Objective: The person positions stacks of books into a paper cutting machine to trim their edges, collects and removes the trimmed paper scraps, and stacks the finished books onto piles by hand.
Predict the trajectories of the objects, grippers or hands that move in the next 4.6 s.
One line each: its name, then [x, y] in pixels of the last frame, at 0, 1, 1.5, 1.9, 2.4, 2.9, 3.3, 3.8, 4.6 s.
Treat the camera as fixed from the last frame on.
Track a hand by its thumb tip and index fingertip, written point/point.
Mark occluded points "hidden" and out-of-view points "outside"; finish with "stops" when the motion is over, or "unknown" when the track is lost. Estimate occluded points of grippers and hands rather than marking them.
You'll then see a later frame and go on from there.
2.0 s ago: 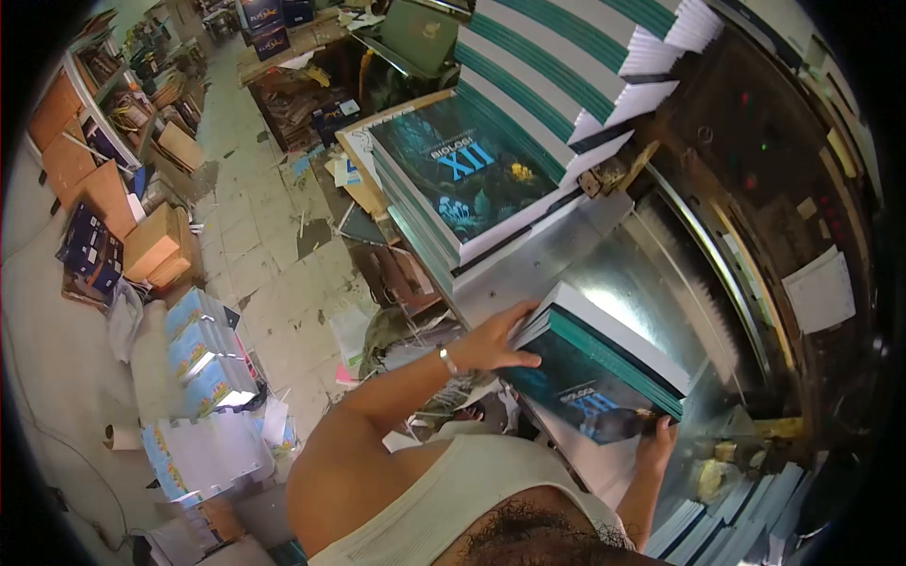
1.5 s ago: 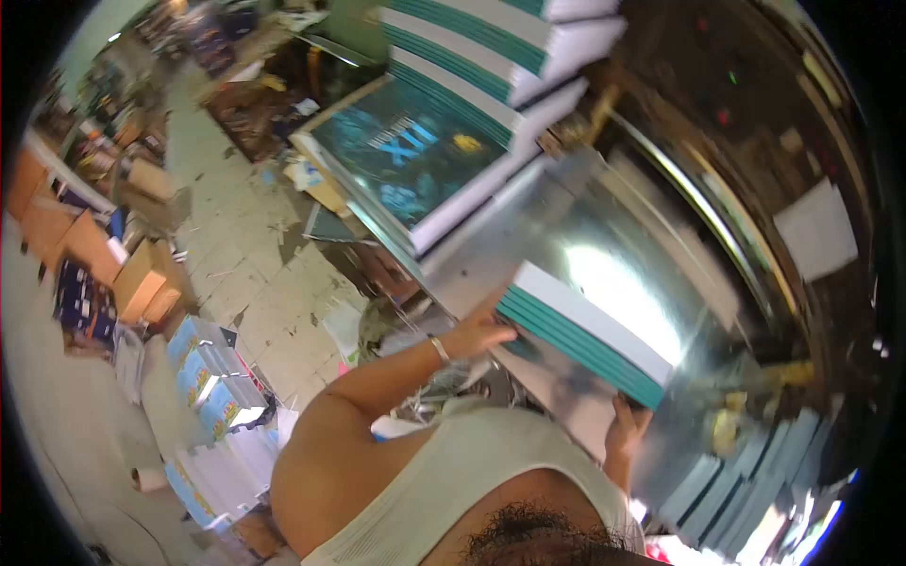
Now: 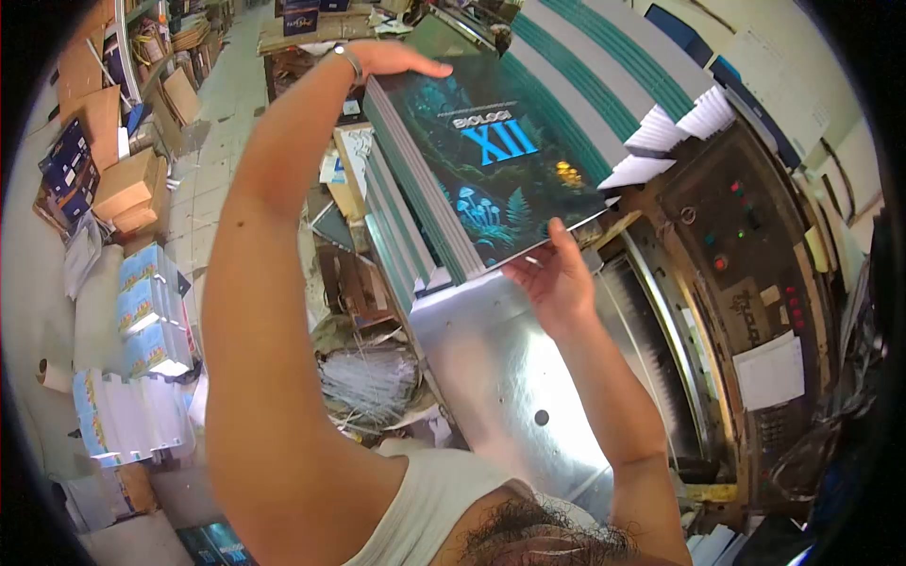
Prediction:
stack of teal Biologi XII books: [488, 163] [552, 238] stops
left hand: [452, 74]/[439, 81] [422, 96]/[419, 109] unknown
right hand: [557, 224]/[535, 235] [540, 255]/[532, 243] unknown

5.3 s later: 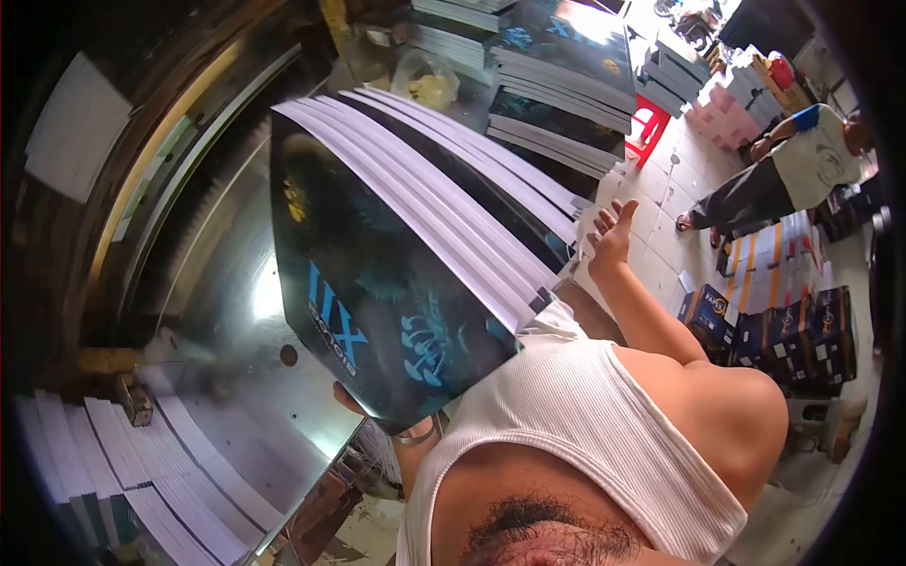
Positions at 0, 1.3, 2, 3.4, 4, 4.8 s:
stack of teal Biologi XII books: [418, 255] [373, 379] [389, 391] [325, 340] [342, 371] [345, 374]
left hand: [338, 391]/[361, 342] [303, 401]/[277, 381] [278, 421]/[295, 417] [294, 415]/[259, 391] [300, 427]/[285, 416] [296, 414]/[279, 401]
right hand: [630, 203]/[602, 202] [416, 334]/[404, 285] [426, 305]/[425, 310] [373, 325]/[376, 238] [392, 358]/[373, 264] [393, 338]/[376, 286]

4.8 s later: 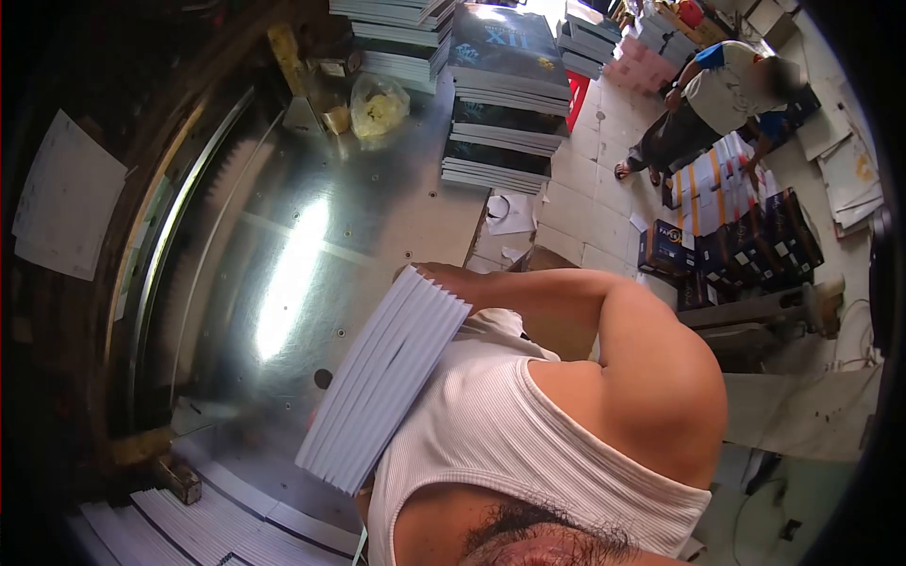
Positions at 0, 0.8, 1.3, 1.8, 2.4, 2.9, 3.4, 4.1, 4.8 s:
stack of teal Biologi XII books: [382, 378] [358, 363] [373, 367] [368, 378] [289, 391] [313, 360] [318, 359] [324, 356] [295, 349]
left hand: [348, 430]/[326, 424] [342, 420]/[319, 412] [347, 425]/[321, 416] [358, 418]/[332, 406] [296, 475]/[208, 451] [297, 466]/[261, 413] [294, 459]/[272, 411] [308, 427]/[296, 412] [281, 413]/[288, 397]
right hand: [424, 328]/[397, 289] [433, 329]/[400, 297] [433, 328]/[385, 267] [383, 384]/[311, 366] [392, 349]/[342, 301] [386, 353]/[365, 333] [381, 353]/[369, 342] [389, 354]/[361, 327] [387, 338]/[341, 288]

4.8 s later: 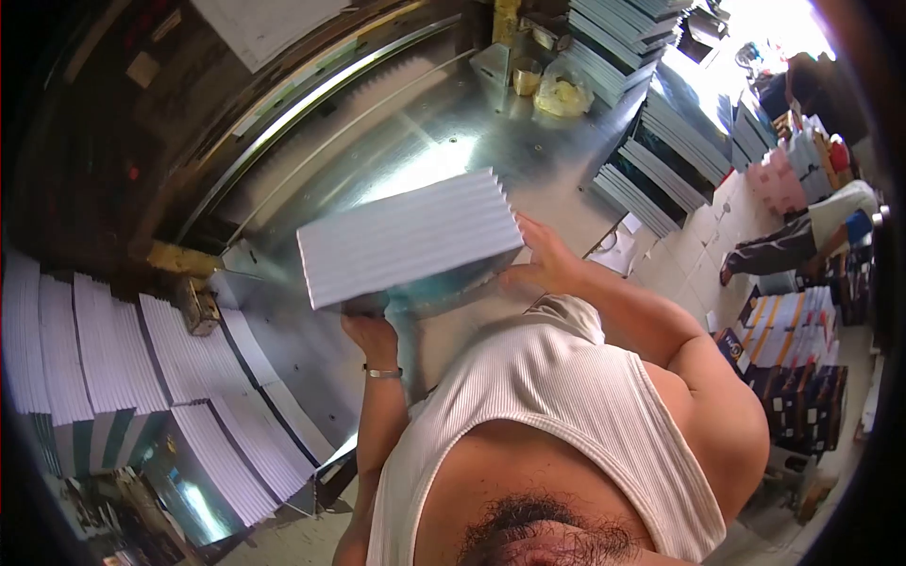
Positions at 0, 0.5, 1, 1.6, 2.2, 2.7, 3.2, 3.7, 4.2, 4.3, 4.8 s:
stack of teal Biologi XII books: [411, 245] [466, 215] [486, 214] [443, 148] [414, 79] [408, 77] [411, 79] [410, 79] [410, 72] stops
left hand: [355, 296]/[365, 288] [421, 144]/[419, 183] [459, 150]/[446, 175] [371, 168]/[347, 158] [368, 93]/[356, 89] [345, 81]/[356, 79] [342, 87]/[352, 87] [338, 91]/[346, 92] [418, 228]/[387, 207] [441, 267]/[404, 236] [518, 265]/[494, 217]
right hand: [504, 279]/[491, 214] [526, 222]/[524, 217] [535, 225]/[529, 229] [480, 158]/[514, 153] [432, 71]/[464, 75] [412, 56]/[440, 62] [393, 70]/[429, 61] [385, 80]/[429, 58] [383, 84]/[429, 58] [387, 99]/[426, 63] [531, 303]/[512, 260]

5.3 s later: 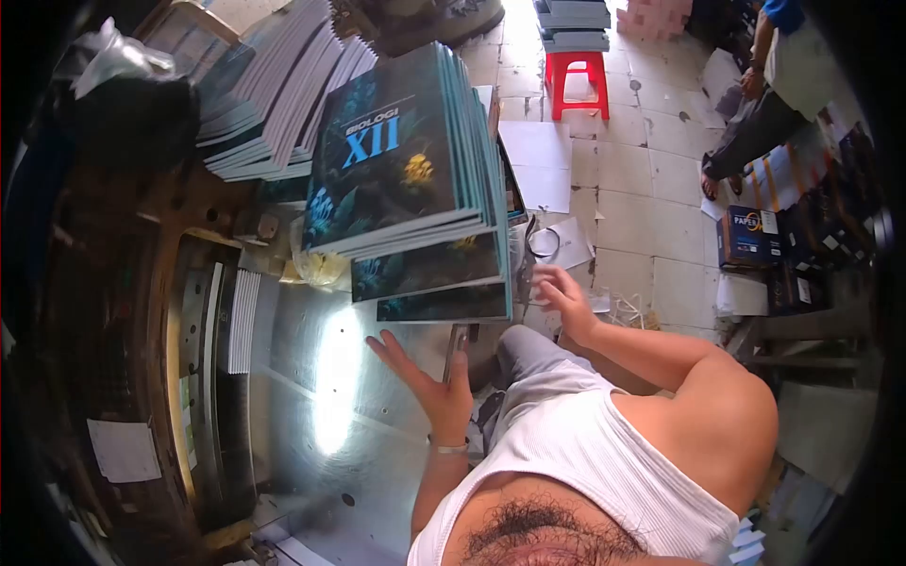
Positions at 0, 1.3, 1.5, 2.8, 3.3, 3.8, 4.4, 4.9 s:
stack of teal Biologi XII books: [396, 149] [398, 168] [409, 175] [308, 430] [332, 526] [346, 497] [345, 509] [357, 515]
left hand: [458, 353]/[385, 333] [442, 295]/[326, 291] [443, 337]/[311, 331] [289, 539]/[215, 501] outside/[286, 560] [365, 548]/[338, 531] [361, 550]/[334, 541] [369, 558]/[328, 548]
right hand: [539, 291]/[534, 278] [504, 74]/[491, 58] [548, 144]/[532, 98] [354, 396]/[259, 294] [358, 503]/[300, 456] [384, 478]/[363, 457] [383, 495]/[363, 482] [403, 496]/[386, 482]

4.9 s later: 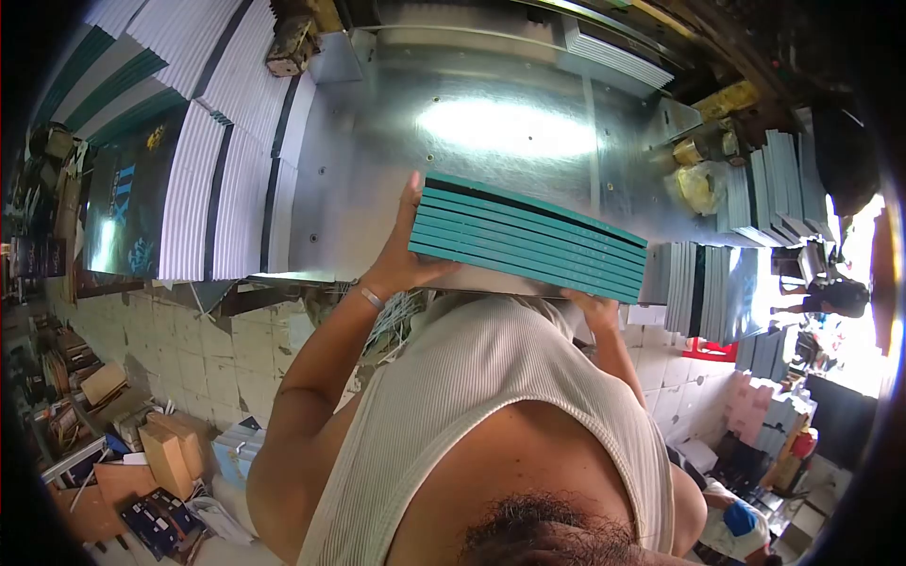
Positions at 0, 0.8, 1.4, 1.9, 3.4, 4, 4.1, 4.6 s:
stack of teal Biologi XII books: [527, 241] [510, 262] [498, 275] [494, 269] [513, 134] [468, 27] [464, 19] [461, 22]
left hand: [460, 266]/[439, 191] [440, 279]/[434, 240] [441, 272]/[429, 224] [419, 280]/[414, 259] [451, 138]/[415, 125] [461, 45]/[422, 58] [458, 27]/[422, 42] [442, 8]/[409, 23]
right hand: [562, 293]/[572, 272] [558, 289]/[569, 267] [556, 287]/[579, 253] [552, 286]/[557, 271] [574, 196]/[582, 177] [525, 49]/[538, 43] [518, 32]/[530, 27] [507, 7]/[511, 10]

